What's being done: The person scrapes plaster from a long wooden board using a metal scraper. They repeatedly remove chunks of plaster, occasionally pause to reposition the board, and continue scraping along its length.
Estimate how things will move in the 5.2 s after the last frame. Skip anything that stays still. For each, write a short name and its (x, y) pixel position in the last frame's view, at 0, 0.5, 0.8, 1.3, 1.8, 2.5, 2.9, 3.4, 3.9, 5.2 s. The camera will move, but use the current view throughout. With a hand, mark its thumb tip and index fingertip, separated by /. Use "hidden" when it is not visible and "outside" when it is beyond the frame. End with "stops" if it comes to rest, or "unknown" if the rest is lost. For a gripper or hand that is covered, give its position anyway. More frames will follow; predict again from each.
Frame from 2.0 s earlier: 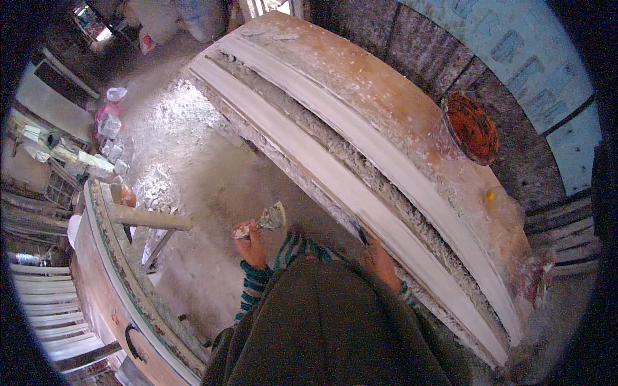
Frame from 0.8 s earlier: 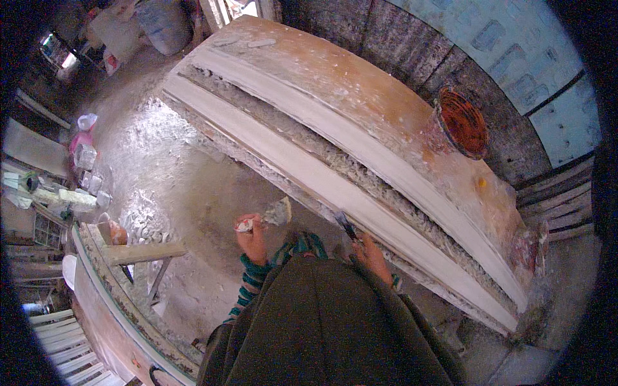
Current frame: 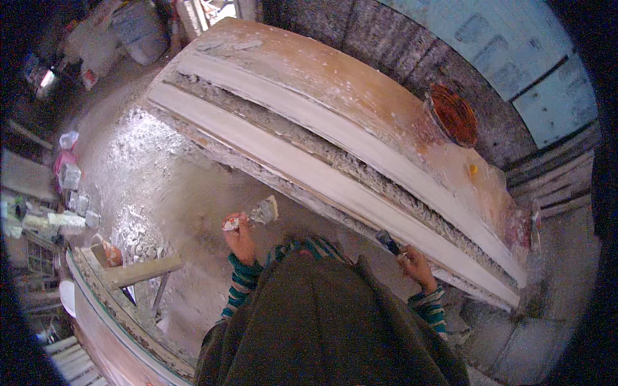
plaster-covered paintbrush: (255, 215) (265, 215) (257, 219) (258, 217) (280, 208) (257, 216) (240, 219) (237, 213) (232, 219) (247, 215)
narrow metal scraper: (394, 248) (376, 235) (353, 220) (338, 209) (399, 250) (326, 202) (312, 196) (302, 196) (305, 195) (332, 214)
left hand: (242, 217)/(240, 217) (254, 214)/(249, 213) (247, 220)/(242, 218) (244, 217)/(239, 217) (268, 207)/(262, 206) (245, 216)/(241, 217) (228, 220)/(226, 220) (226, 215)/(223, 213) (220, 221)/(217, 221) (238, 214)/(235, 214)
right hand: (399, 259)/(401, 252) (382, 245)/(387, 239) (359, 232)/(362, 224) (345, 218)/(345, 211) (405, 258)/(408, 256) (332, 214)/(337, 209) (317, 206)/(323, 200) (303, 204)/(309, 194) (306, 206)/(312, 194) (329, 224)/(333, 210)

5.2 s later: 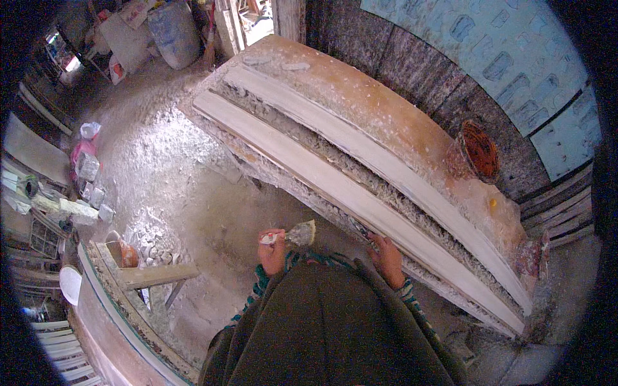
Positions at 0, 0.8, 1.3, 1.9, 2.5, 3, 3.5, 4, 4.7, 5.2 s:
plaster-covered paintbrush: (292, 234) (282, 244) (367, 237) (261, 172) (225, 152) (264, 179) (251, 163) (192, 165) (239, 155) (167, 163)
narrow metal scraper: (370, 239) (345, 221) (399, 235) (409, 243) (410, 234) (391, 217) (328, 210) (281, 173) (325, 196) (291, 181)
left hand: (283, 233)/(279, 233) (270, 243)/(266, 242) (357, 230)/(355, 228) (248, 174)/(243, 173) (217, 148)/(212, 151) (248, 172)/(243, 172) (240, 155)/(234, 156) (184, 162)/(180, 162) (229, 148)/(228, 148) (154, 163)/(151, 166)
right hand: (367, 249)/(371, 236) (342, 227)/(344, 215) (394, 244)/(400, 236) (407, 254)/(412, 243) (408, 243)/(412, 232) (393, 232)/(396, 219) (335, 223)/(337, 216) (285, 187)/(291, 181) (326, 211)/(334, 207) (294, 194)/(304, 188)

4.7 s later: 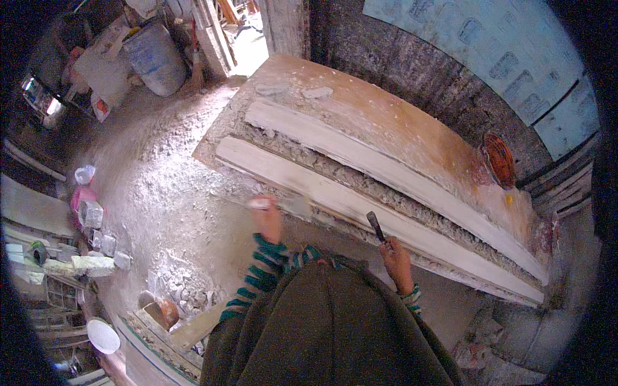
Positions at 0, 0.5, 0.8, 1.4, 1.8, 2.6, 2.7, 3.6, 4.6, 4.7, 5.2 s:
plaster-covered paintbrush: (283, 205) (203, 227) (217, 244) (271, 228) (255, 241) (320, 221) (319, 220) (317, 211) (198, 185) (197, 185) (197, 180)
narrow metal scraper: (379, 233) (344, 225) (313, 209) (330, 215) (354, 223) (359, 209) (359, 212) (380, 202) (257, 186) (257, 184) (243, 179)
left hand: (270, 200)/(268, 199) (188, 231)/(185, 234) (205, 246)/(201, 248) (256, 229)/(251, 230) (240, 245)/(234, 246) (314, 217)/(310, 216) (319, 217)/(317, 217) (306, 211)/(303, 206) (194, 188)/(192, 186) (194, 188)/(191, 186) (193, 183)/(191, 181)
right hand: (382, 248)/(388, 241) (351, 238)/(357, 228) (320, 222)/(324, 213) (335, 227)/(340, 219) (355, 239)/(359, 227) (364, 223)/(368, 216) (365, 225)/(369, 217) (380, 210)/(383, 202) (264, 196)/(271, 190) (261, 195)/(269, 189) (248, 188)/(258, 185)

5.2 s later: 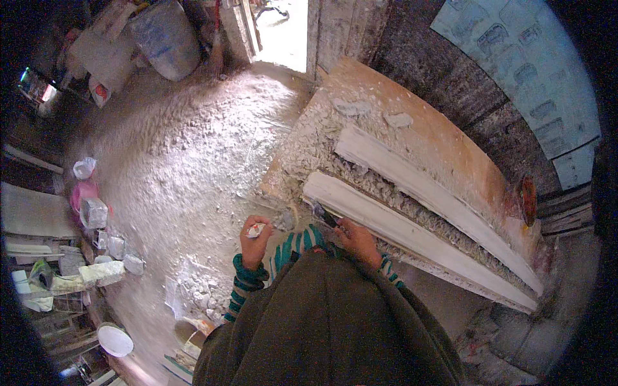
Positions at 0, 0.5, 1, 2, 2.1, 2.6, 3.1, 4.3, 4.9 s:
plaster-covered paintbrush: (275, 222) (275, 231) (348, 234) (215, 234) (217, 229) (275, 220) (262, 218) (234, 205) (249, 217)
narrow metal scraper: (327, 218) (315, 210) (399, 250) (358, 234) (339, 233) (363, 232) (326, 218) (351, 234) (319, 222)
left hand: (270, 225)/(266, 222) (271, 232)/(268, 229) (346, 235)/(345, 233) (206, 239)/(203, 240) (210, 235)/(207, 235) (268, 223)/(264, 222) (254, 221)/(251, 221) (222, 208)/(220, 209) (241, 221)/(239, 218)
right hand: (338, 231)/(343, 224) (323, 224)/(328, 215) (400, 258)/(404, 247) (375, 249)/(371, 237) (360, 245)/(354, 234) (375, 248)/(374, 234) (343, 231)/(339, 219) (359, 248)/(358, 237) (327, 238)/(327, 226)

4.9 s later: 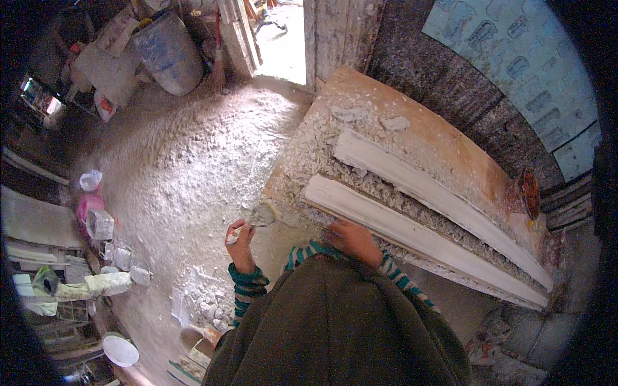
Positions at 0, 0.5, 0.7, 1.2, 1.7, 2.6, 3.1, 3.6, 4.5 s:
plaster-covered paintbrush: (253, 221) (272, 218) (268, 219) (264, 220) (271, 220) (390, 234) (375, 226) (434, 254) (456, 202)
narrow metal scraper: (322, 225) (341, 229) (332, 225) (333, 227) (329, 225) (445, 263) (465, 280) (471, 314) (478, 255)
left hand: (245, 225)/(243, 222) (262, 221)/(262, 219) (258, 223)/(258, 220) (253, 224)/(253, 222) (256, 226)/(257, 222) (378, 234)/(379, 229) (349, 221)/(350, 216) (419, 241)/(418, 236) (447, 191)/(445, 184)
right hand: (329, 240)/(330, 229) (349, 243)/(349, 230) (340, 238)/(341, 227) (339, 236)/(342, 226) (336, 236)/(336, 223) (434, 275)/(437, 272) (456, 291)/(458, 288) (461, 320)/(464, 318) (468, 269)/(476, 261)

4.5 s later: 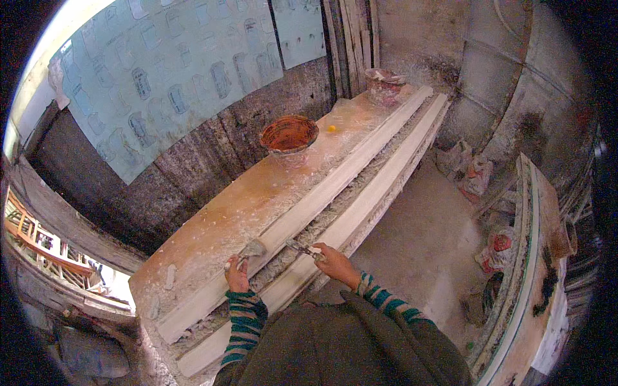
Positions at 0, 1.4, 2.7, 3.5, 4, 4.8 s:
narrow metal scraper: (304, 249) (278, 230) stops
long plaster-coated wooden board: (348, 225) (358, 222) (338, 256) (333, 255) (339, 248) (340, 250)
left hand: (234, 259)/(231, 255) (280, 273)/(275, 277) (284, 273)/(283, 280) (283, 266)/(284, 275) (286, 320)/(276, 322) (286, 313)/(284, 307)
right hand: (317, 263)/(316, 247) (358, 189)/(361, 189) (342, 211)/(347, 211) (343, 203)/(351, 205) (349, 214)/(349, 206) (354, 213)/(355, 208)

